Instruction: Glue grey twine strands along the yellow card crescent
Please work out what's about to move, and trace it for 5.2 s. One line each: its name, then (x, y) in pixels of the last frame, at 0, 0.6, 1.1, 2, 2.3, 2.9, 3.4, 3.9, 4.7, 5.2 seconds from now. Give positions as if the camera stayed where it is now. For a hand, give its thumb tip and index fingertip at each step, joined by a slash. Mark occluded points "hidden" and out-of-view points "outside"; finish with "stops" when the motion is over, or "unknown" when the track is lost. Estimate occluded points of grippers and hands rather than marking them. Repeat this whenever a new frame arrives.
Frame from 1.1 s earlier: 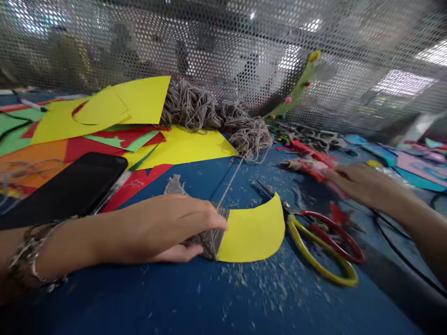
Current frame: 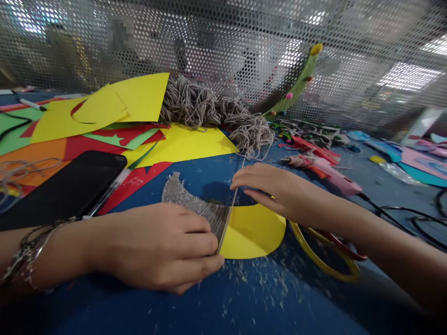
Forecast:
strand of grey twine: (230, 210) (230, 215) (229, 217) (228, 219) stops
left hand: (205, 270)/(220, 260) (203, 273)/(217, 264) (199, 288)/(214, 279) (209, 257)/(185, 258) (199, 257)/(218, 259) (196, 261)/(208, 258) (195, 256)/(210, 261) (188, 255)/(215, 263) (205, 241)/(196, 251) (206, 224)/(186, 237)
right hand: (243, 192)/(231, 192) (240, 200)/(235, 203) (236, 204)/(241, 210) (234, 204)/(240, 209) (235, 204)/(240, 209) (231, 202)/(239, 208) (232, 199)/(241, 207) stops

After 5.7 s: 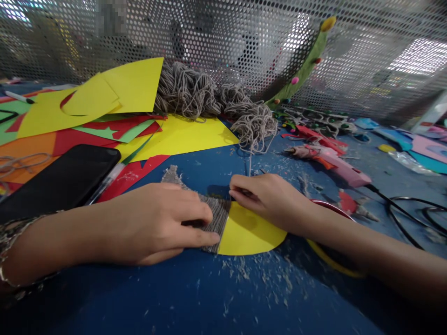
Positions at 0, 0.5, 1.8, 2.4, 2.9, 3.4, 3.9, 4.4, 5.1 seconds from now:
yellow card sheet with crescent cut-out: (67, 107) (67, 107) (67, 107) (67, 107) (67, 107) (67, 107) (92, 50) (84, 34) (68, 2)
plain yellow card sheet: (135, 86) (135, 86) (135, 86) (135, 86) (135, 86) (136, 78) (109, 23) (101, 16) (86, 4)
bundle of grey twine: (212, 100) (212, 100) (212, 100) (212, 100) (212, 100) (212, 100) (212, 100) (203, 96) (198, 83)
strand of grey twine: (227, 213) (227, 213) (229, 211) (230, 210) (231, 208) (233, 208) (238, 195) stops
left hand: (187, 232)/(215, 243) (185, 244)/(220, 247) (185, 204)/(173, 204) (184, 194)/(186, 198) (188, 189)/(184, 193) (154, 111)/(162, 86) (100, 53)/(94, 47) unknown
right hand: (231, 190)/(242, 199) (231, 190)/(242, 198) (237, 191)/(244, 197) (241, 190)/(239, 193) (244, 194)/(238, 193) (248, 194)/(238, 194) (229, 148)/(223, 147) (143, 89)/(142, 76) (205, 30)/(212, 21)

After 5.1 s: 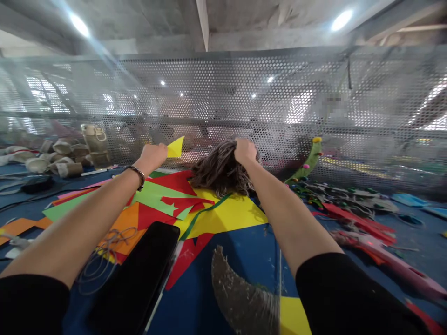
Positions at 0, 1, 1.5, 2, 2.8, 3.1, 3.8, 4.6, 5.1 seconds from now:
yellow card sheet with crescent cut-out: (170, 150) (132, 186) (127, 189) stops
plain yellow card sheet: (175, 147) (168, 171) (170, 174) (173, 177) (167, 186) stops
bundle of grey twine: (227, 171) (227, 175) (240, 189) (237, 185) stops
long translucent glue stick: hidden hidden hidden hidden hidden hidden hidden (217, 141) (353, 118)
left hand: (168, 158)/(166, 152) (197, 177)/(196, 174) unknown
right hand: (233, 149)/(237, 144) (227, 160)/(229, 154) (239, 187)/(232, 182) (247, 201)/(242, 201) (256, 212)/(251, 213) (255, 212)/(251, 213) (254, 212)/(252, 215) (219, 157)/(218, 144) (278, 136)/(277, 148)

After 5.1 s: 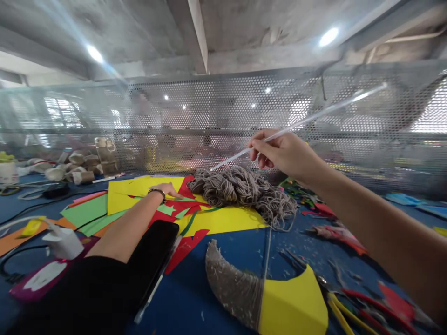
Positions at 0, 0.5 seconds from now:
long translucent glue stick: (297, 126) (345, 135)
right hand: (251, 141)/(251, 149) (287, 145)/(284, 151)

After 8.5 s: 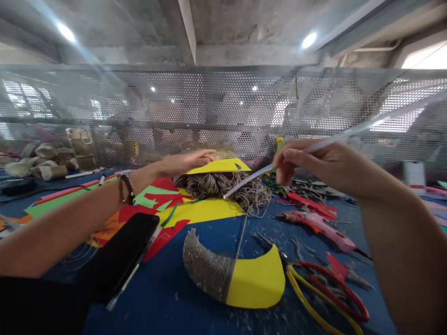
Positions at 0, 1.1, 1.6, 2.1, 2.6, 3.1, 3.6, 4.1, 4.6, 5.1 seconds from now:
scissors with red and yellow handles: (307, 282) (305, 284) (310, 231) (255, 223) (248, 220) (245, 218) (239, 219) (245, 209) (259, 208) (238, 194)
long translucent glue stick: (325, 142) (235, 189) (225, 176) (230, 175) (232, 184) (222, 189) (209, 199) (188, 204) (168, 193) hidden
left hand: (210, 164)/(216, 153) (202, 204)/(205, 213) (202, 195)/(206, 201) (208, 196)/(217, 201) (208, 198)/(220, 201) (207, 198)/(220, 199) (202, 202)/(212, 205) (195, 199)/(201, 205) (172, 193)/(172, 192) (223, 211)/(224, 209)
right hand: (280, 153)/(276, 170) (308, 279)/(308, 280) (292, 228)/(299, 239) (242, 213)/(249, 238) (233, 209)/(245, 230) (228, 204)/(249, 234) (220, 204)/(234, 230) (229, 192)/(242, 211) (248, 202)/(259, 220) (235, 183)/(226, 195)

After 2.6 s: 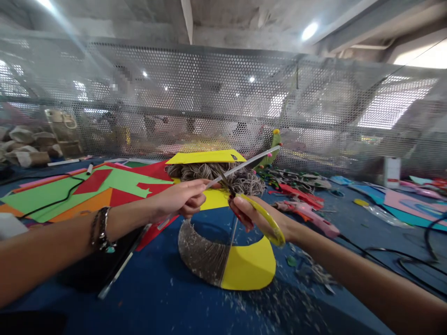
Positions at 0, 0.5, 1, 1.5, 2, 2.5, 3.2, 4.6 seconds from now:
scissors with red and yellow handles: (247, 207) (244, 206) (236, 208) (243, 197) (259, 196) (237, 182) (220, 196) (224, 189)
long translucent glue stick: (230, 172) (220, 177) (206, 188) (184, 193) (163, 182) hidden hidden hidden
left hand: (205, 186)/(218, 189) (204, 187)/(217, 188) (198, 190)/(208, 194) (191, 188)/(197, 194) (167, 182)/(167, 182) (221, 199)/(221, 198) (205, 200)/(206, 203) (198, 195)/(187, 191)
right hand: (232, 197)/(242, 218) (227, 192)/(246, 221) (218, 193)/(230, 218) (227, 181)/(239, 200) (247, 190)/(257, 208) (234, 171)/(225, 183) (223, 191)/(222, 196) (232, 184)/(246, 204)

